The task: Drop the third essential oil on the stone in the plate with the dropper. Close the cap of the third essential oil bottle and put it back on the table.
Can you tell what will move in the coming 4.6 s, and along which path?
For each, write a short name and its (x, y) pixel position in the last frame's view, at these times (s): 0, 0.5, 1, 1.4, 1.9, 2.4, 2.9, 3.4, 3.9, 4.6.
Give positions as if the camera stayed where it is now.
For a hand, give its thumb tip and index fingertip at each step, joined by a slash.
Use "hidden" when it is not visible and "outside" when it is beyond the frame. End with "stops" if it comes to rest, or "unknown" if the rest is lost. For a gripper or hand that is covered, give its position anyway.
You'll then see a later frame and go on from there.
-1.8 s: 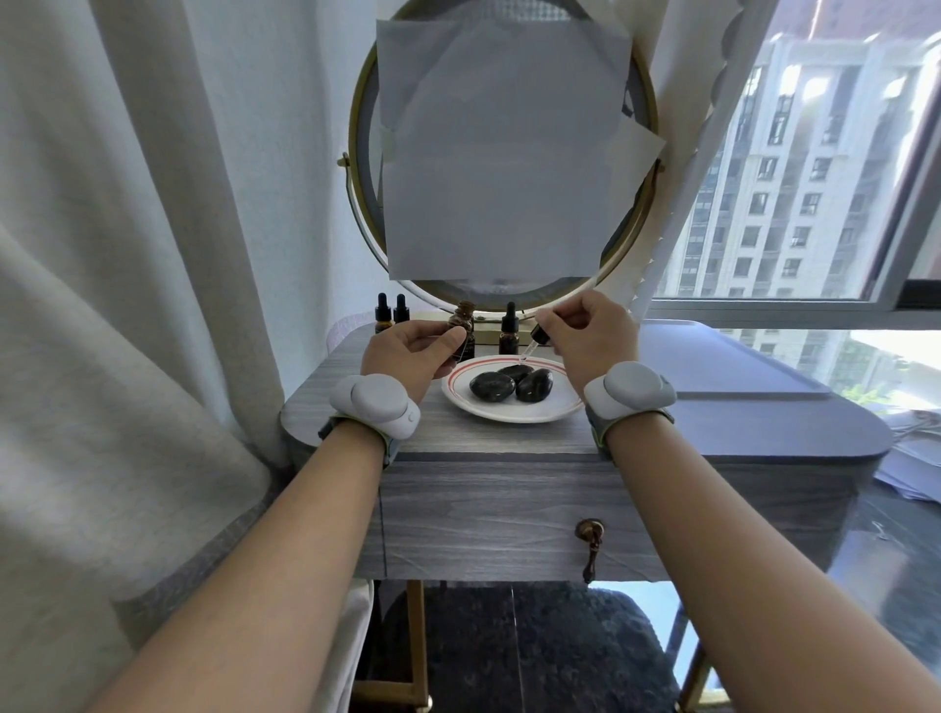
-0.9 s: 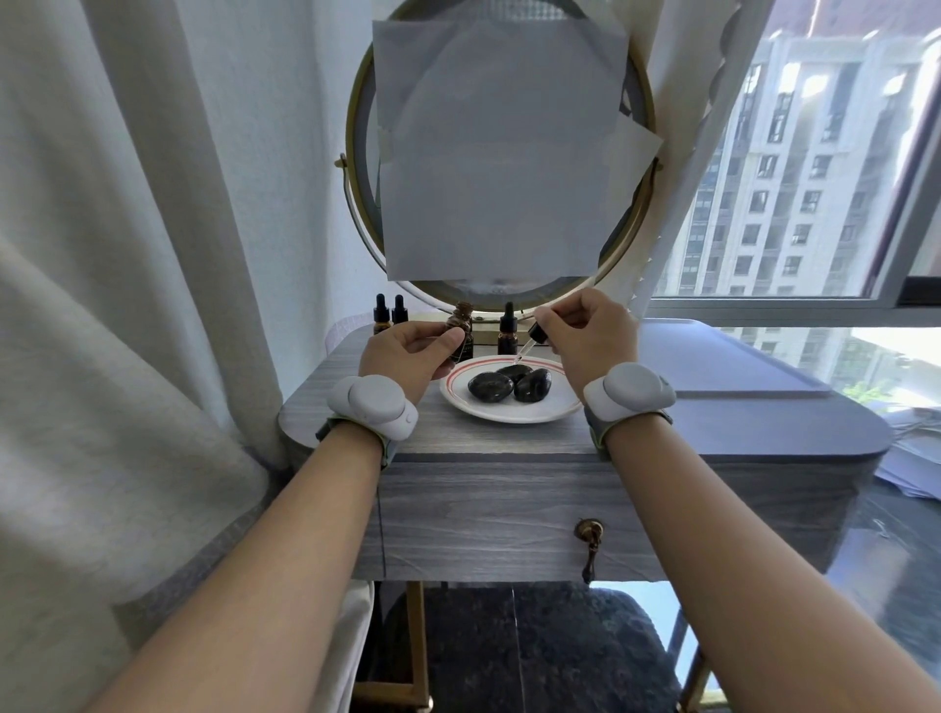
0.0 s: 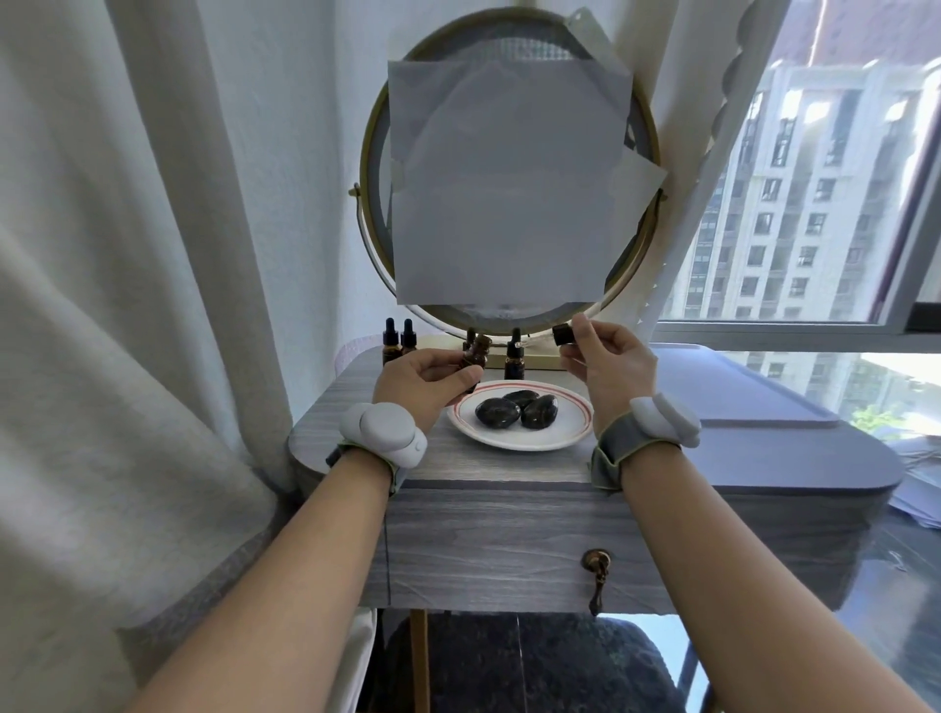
black dropper cap with glass pipette: (563, 334) (537, 305) (529, 316) (506, 330) (494, 339) (492, 339) (497, 335) stops
right hand: (580, 315)/(578, 326) (551, 280)/(552, 292) (538, 291)/(542, 300) (509, 307)/(505, 302) (496, 318)/(495, 305) (494, 315)/(496, 305) (485, 321)/(493, 322) (480, 327)/(489, 329) (499, 332)/(493, 321) (506, 338)/(497, 317)

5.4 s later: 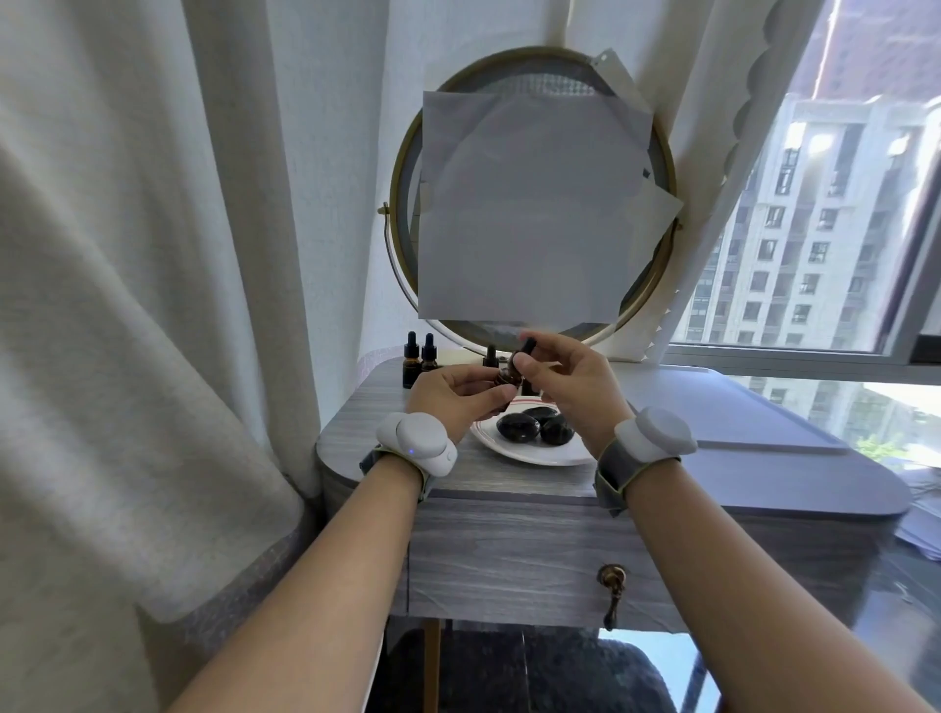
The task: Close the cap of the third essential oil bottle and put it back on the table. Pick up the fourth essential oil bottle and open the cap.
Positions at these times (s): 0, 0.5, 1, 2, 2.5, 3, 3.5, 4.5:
amber glass oil bottle: (506, 379) (507, 380) (505, 379) (494, 381) (448, 370) (447, 381) (447, 378) (447, 365)
black dropper cap with glass pipette: (520, 357) (519, 357) (519, 358) (504, 359) (450, 345) (446, 354) (447, 355) (448, 346)
left hand: (511, 391)/(505, 374) (508, 387)/(502, 371) (508, 390)/(504, 372) (500, 388)/(492, 370) (461, 369)/(450, 368) (458, 370)/(438, 372) (453, 377)/(439, 381) (478, 384)/(481, 361)
right hand: (517, 356)/(517, 336) (528, 356)/(524, 328) (516, 355)/(508, 341) (506, 330)/(510, 350) (581, 313)/(565, 327) (575, 310)/(559, 325) (574, 316)/(558, 333) (580, 317)/(563, 335)

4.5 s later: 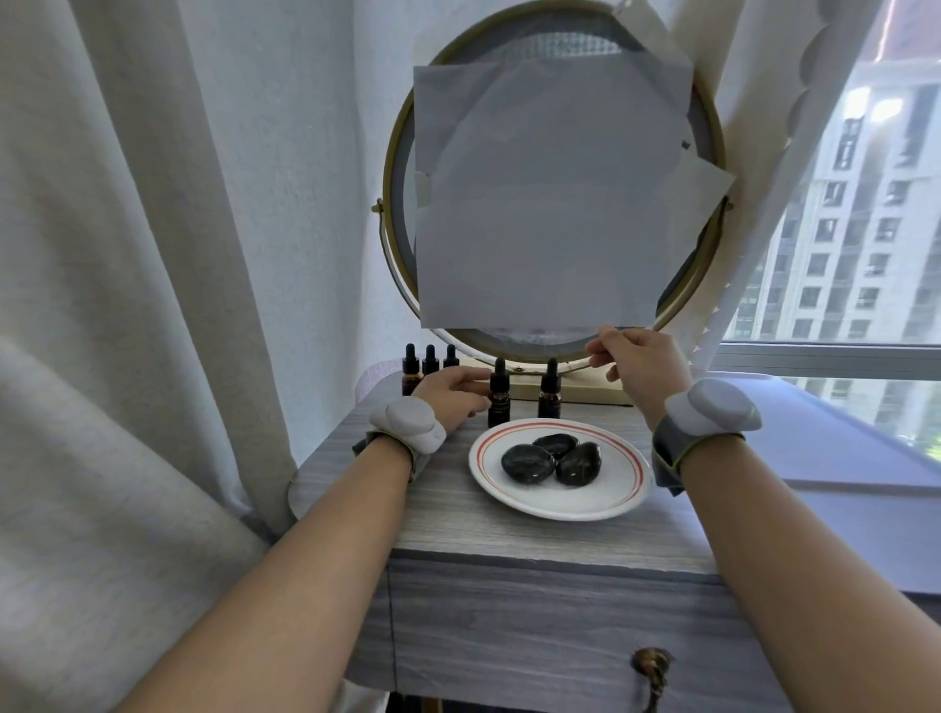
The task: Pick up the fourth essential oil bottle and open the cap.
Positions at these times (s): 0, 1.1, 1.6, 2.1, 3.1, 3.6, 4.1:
amber glass oil bottle: (498, 409) (515, 375) (503, 427) (500, 422) (494, 425) stops
black dropper cap with glass pipette: (500, 378) (532, 346) (530, 411) (522, 398) stops
left hand: (485, 405)/(490, 376) (531, 380)/(524, 360) (522, 443)/(510, 406) (511, 434)/(506, 411) stops
right hand: (606, 323)/(585, 345) (543, 324)/(549, 338) (515, 390)/(523, 391) (523, 392)/(524, 366) (529, 366)/(527, 357) (523, 367)/(530, 371) (524, 375)/(531, 377)

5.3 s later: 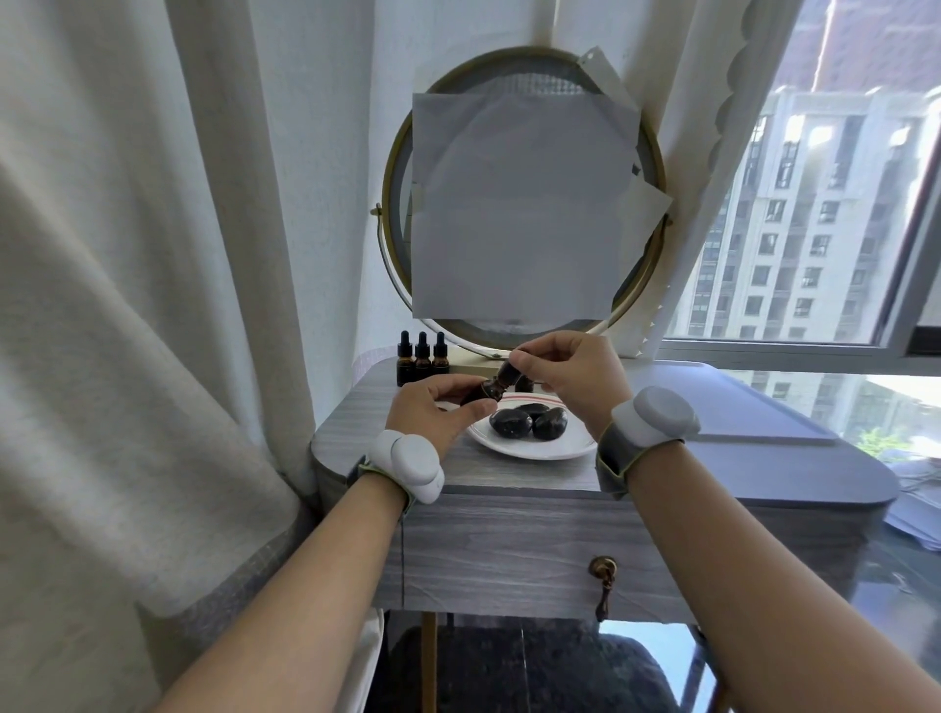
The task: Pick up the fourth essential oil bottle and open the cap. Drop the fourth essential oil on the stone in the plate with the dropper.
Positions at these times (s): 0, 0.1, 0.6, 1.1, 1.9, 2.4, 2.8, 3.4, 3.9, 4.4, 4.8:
black dropper cap with glass pipette: (509, 373) (509, 372) (547, 340) (544, 347) (539, 383) (532, 389) (547, 385) (522, 386) (541, 382) (524, 381) (528, 387)
left hand: (495, 400)/(492, 378) (495, 401)/(494, 377) (499, 403)/(494, 385) (495, 399)/(492, 381) (481, 383)/(475, 378) stops
right hand: (510, 350)/(514, 354) (512, 347)/(517, 350) (554, 318)/(559, 329) (552, 326)/(555, 334) (540, 361)/(550, 371) (532, 366)/(542, 374) (546, 362)/(558, 373) (521, 362)/(533, 371) (538, 359)/(548, 368) (520, 357)/(530, 365) (528, 364)/(537, 371)

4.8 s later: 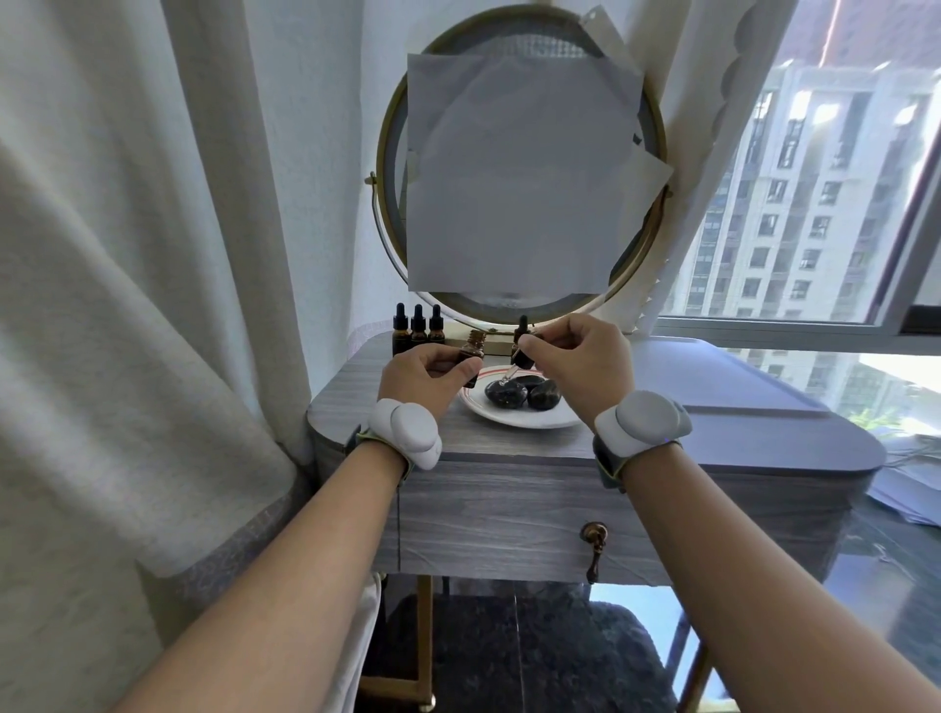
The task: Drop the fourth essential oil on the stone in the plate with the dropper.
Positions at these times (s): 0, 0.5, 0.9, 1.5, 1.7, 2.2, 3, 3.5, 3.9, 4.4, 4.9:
black dropper cap with glass pipette: (523, 357) (558, 347) (578, 351) (575, 355) (570, 358) (584, 360) (571, 359) (584, 359) (581, 355) (570, 359) (583, 358)
right hand: (524, 335)/(533, 342) (564, 327)/(571, 335) (588, 329)/(592, 338) (583, 329)/(588, 339) (576, 332)/(579, 341) (595, 336)/(594, 342) (577, 336)/(581, 343) (593, 338)/(593, 344) (591, 331)/(594, 339) (575, 336)/(578, 346) (589, 335)/(592, 343)

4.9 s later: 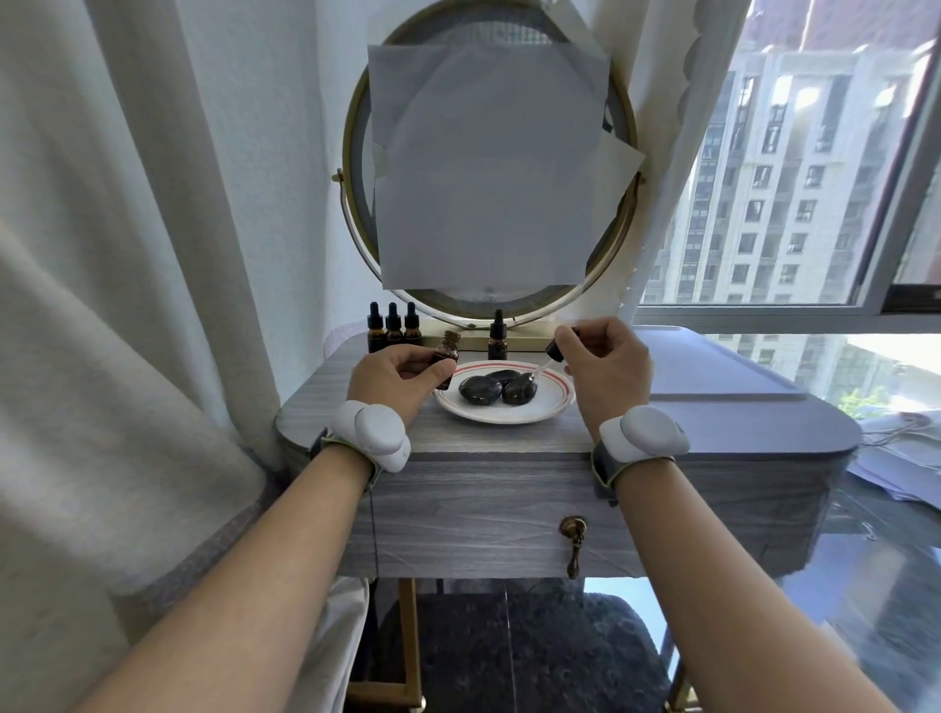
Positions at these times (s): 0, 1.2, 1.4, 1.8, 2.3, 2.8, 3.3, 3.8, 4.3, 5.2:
black dropper cap with glass pipette: (556, 350) (556, 350) (556, 348) (551, 348) (557, 342) (525, 327) (528, 305) (522, 330) (515, 340) (508, 345)
right hand: (561, 327)/(564, 334) (564, 325)/(567, 332) (564, 324)/(569, 331) (557, 323)/(563, 330) (565, 317)/(570, 327) (527, 299)/(537, 310) (534, 279)/(540, 291) (522, 305)/(530, 316) (510, 315)/(521, 324) (503, 323)/(513, 331)

